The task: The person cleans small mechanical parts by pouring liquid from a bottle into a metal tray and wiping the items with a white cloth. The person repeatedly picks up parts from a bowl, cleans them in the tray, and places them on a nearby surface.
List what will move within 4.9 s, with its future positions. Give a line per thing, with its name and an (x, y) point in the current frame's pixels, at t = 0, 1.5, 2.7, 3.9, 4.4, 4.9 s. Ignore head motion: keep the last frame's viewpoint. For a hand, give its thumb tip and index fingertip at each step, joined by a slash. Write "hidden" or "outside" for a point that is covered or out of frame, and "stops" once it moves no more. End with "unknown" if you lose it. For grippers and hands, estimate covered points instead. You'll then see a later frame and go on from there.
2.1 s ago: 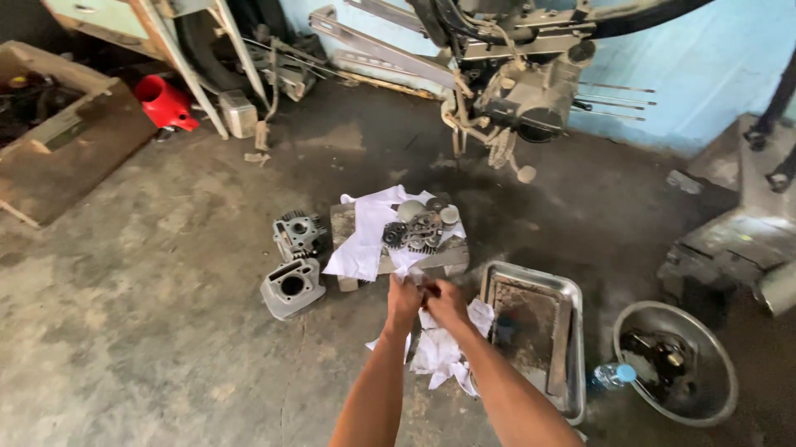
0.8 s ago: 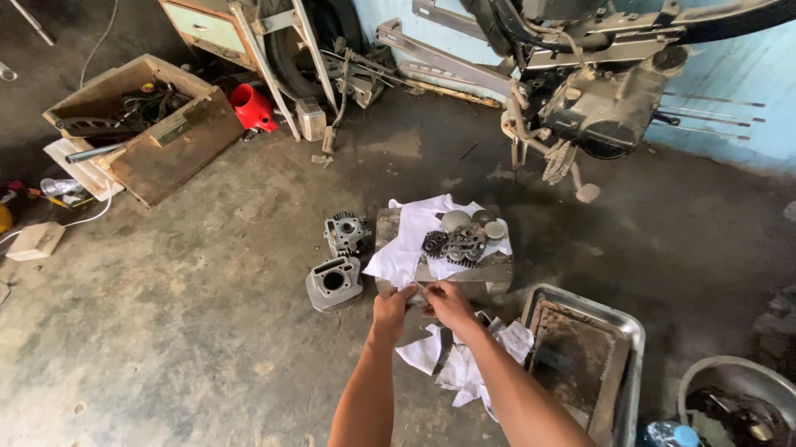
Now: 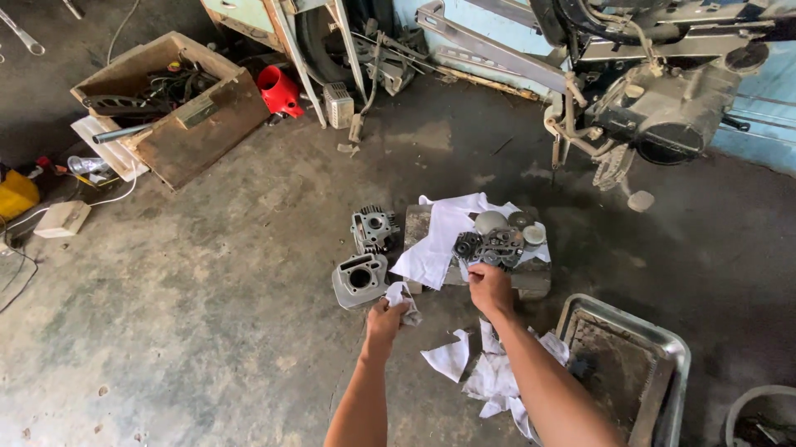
small white wiping cloth: (402, 300) (446, 289) (646, 384) (704, 396) (646, 374) (643, 373)
left hand: (410, 304)/(406, 305) (455, 296)/(449, 290) (627, 385)/(616, 386) (711, 396)/(696, 377) (660, 380)/(641, 372) (667, 375)/(637, 379)
right hand: (470, 278)/(467, 272) (478, 289)/(480, 283) (717, 420)/(720, 408) outside outside/(741, 439) (702, 412)/(698, 408)

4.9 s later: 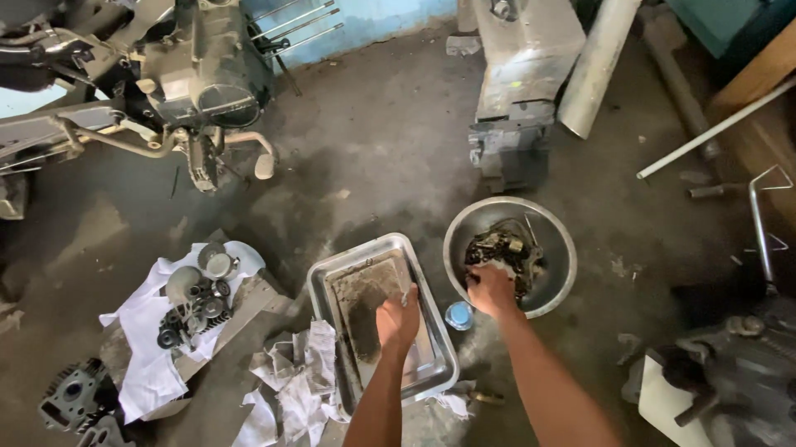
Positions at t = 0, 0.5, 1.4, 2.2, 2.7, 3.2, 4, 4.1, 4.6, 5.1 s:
small white wiping cloth: (404, 298) (405, 300) (402, 301) (414, 297) (406, 294) (389, 293) (364, 309) (364, 308) (365, 306) (369, 315)
clear plastic bottle with blue cap: (459, 315) (459, 315) (459, 315) (459, 315) (459, 315) (459, 315) (460, 310) (459, 312) (461, 311) (417, 320)
small dark metal part: hidden hidden hidden hidden (431, 280) (407, 290) (372, 296) (373, 295) (376, 294) (381, 305)
left hand: (414, 288)/(409, 303) (412, 287)/(409, 301) (409, 293)/(405, 301) (419, 286)/(421, 297) (419, 286)/(410, 274) (404, 287)/(399, 283) (383, 307)/(379, 294) (387, 307)/(381, 296) (383, 307)/(379, 296) (382, 321)/(379, 307)
right hand: (468, 278)/(469, 274) (473, 269)/(474, 269) (483, 278)/(493, 276) (469, 273)/(476, 279) (436, 291)/(445, 289) (411, 305)/(415, 303) (463, 333)/(461, 296) (460, 333)/(459, 300) (444, 316)/(462, 287) (422, 344)/(416, 304)

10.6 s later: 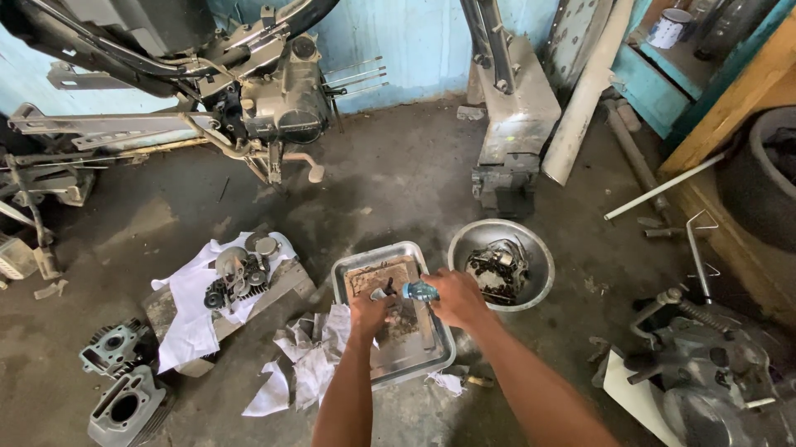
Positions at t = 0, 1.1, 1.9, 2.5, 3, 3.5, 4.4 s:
small white wiping cloth: (377, 294) (388, 294) (407, 297) (414, 310) (424, 296) (421, 294) (409, 292)
clear plastic bottle with blue cap: (422, 292) (479, 291) (465, 310) stops
small dark metal part: (389, 288) (400, 290) (419, 295) (409, 285) (398, 284) (409, 291) (396, 287)
left hand: (397, 299)/(388, 301) (405, 305)/(399, 297) (422, 308)/(421, 299) (421, 284)/(415, 288) (401, 289)/(397, 287) (411, 308)/(412, 292) (396, 295)/(398, 282)
right hand: (432, 300)/(422, 277) (472, 298)/(480, 266) (462, 325)/(460, 298) (419, 321)/(412, 303) (428, 295)/(430, 292) (423, 298)/(422, 291) (409, 294)/(413, 289)

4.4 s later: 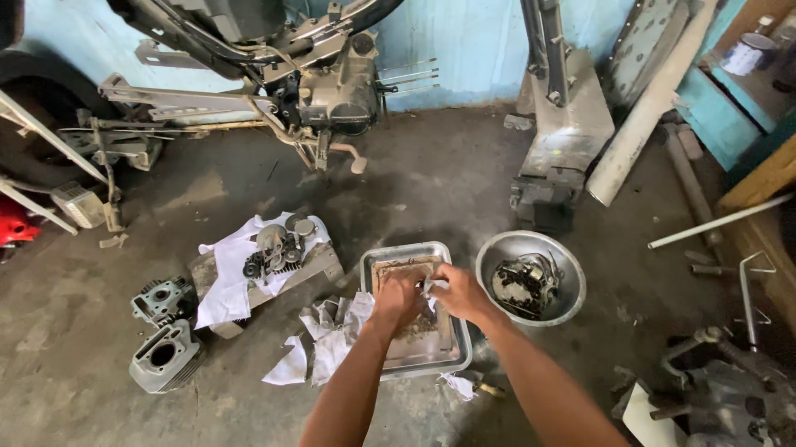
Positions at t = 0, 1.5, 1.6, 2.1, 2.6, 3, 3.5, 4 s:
small white wiping cloth: (433, 291) (439, 253) (442, 258) (439, 253) (439, 261) (436, 256) stops
small dark metal part: (420, 284) (426, 246) (428, 249) (424, 254) (419, 252) (413, 257) stops
left hand: (419, 292)/(423, 280) (427, 256)/(431, 246) (429, 258)/(433, 247) (428, 261)/(430, 251) (421, 261)/(423, 253) (417, 263)/(420, 253) (416, 268)/(421, 253) (420, 269)/(423, 255)
right hand: (432, 292)/(437, 288) (446, 256)/(442, 244) (446, 258)/(447, 247) (440, 254)/(439, 247) (423, 250)/(433, 250) (429, 260)/(432, 248) (430, 264)/(431, 248) (423, 260)/(431, 252)

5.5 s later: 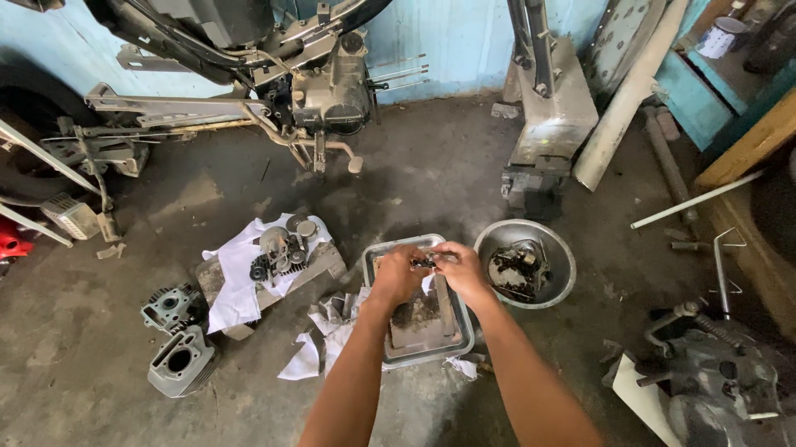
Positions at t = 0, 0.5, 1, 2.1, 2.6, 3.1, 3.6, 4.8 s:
small white wiping cloth: (433, 271) (432, 268) (427, 268) (446, 255) (432, 269) (438, 266) (425, 270) (432, 257)
left hand: (428, 274)/(423, 261) (425, 276)/(419, 264) (414, 271)/(415, 260) (425, 273)/(425, 262) (418, 265)/(416, 261) stops
right hand: (432, 257)/(432, 248) (430, 264)/(434, 251) (435, 263)/(435, 253) (443, 254)/(448, 246) (433, 251)/(439, 248) (447, 247)/(449, 249) (426, 264)/(430, 258) (434, 262)/(433, 255)

